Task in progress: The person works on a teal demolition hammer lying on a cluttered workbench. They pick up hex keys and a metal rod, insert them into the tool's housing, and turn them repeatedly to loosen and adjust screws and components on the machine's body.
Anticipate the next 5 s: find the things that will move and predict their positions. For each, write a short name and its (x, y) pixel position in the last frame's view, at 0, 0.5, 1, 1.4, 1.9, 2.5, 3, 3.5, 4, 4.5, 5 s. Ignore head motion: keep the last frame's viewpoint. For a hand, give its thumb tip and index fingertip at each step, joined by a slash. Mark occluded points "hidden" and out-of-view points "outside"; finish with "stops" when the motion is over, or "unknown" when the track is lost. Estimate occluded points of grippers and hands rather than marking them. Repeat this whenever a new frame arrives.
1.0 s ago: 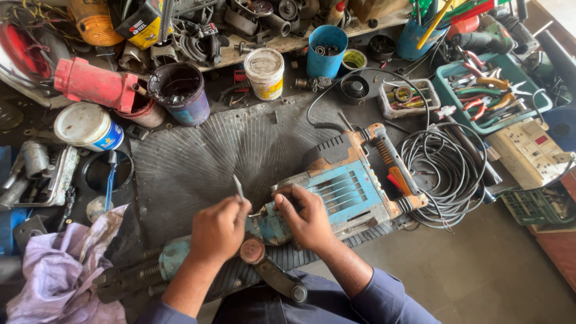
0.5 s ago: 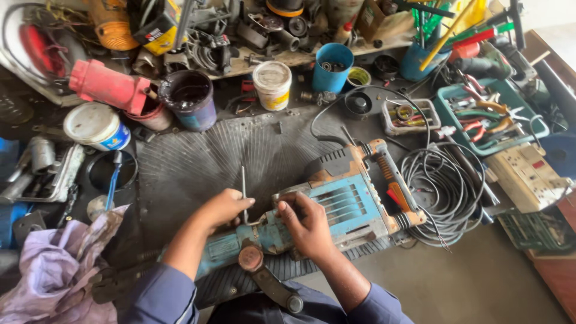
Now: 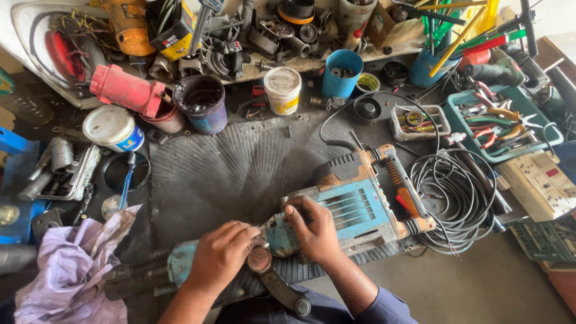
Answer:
silver hex key: (258, 238) (266, 226) (248, 189) (249, 190) (250, 192) (254, 198) (257, 235) (259, 240) (262, 247) (253, 245) (253, 240)
left hand: (251, 239)/(257, 228) (254, 229)/(259, 221) (258, 200)/(256, 212) (260, 176)/(248, 190) (257, 169)/(249, 184) (270, 190)/(269, 199) (249, 235)/(257, 224) (249, 239)/(259, 230) (252, 235)/(261, 228) (251, 242)/(256, 233) (252, 240)/(257, 232)

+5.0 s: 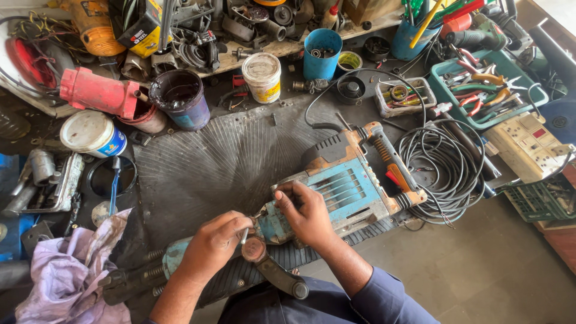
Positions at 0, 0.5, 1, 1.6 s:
silver hex key: (246, 230) (246, 212) (243, 195) (236, 188)
left hand: (246, 231)/(249, 223) (251, 212)/(249, 211) (256, 179)/(243, 199) (244, 205)/(238, 192)

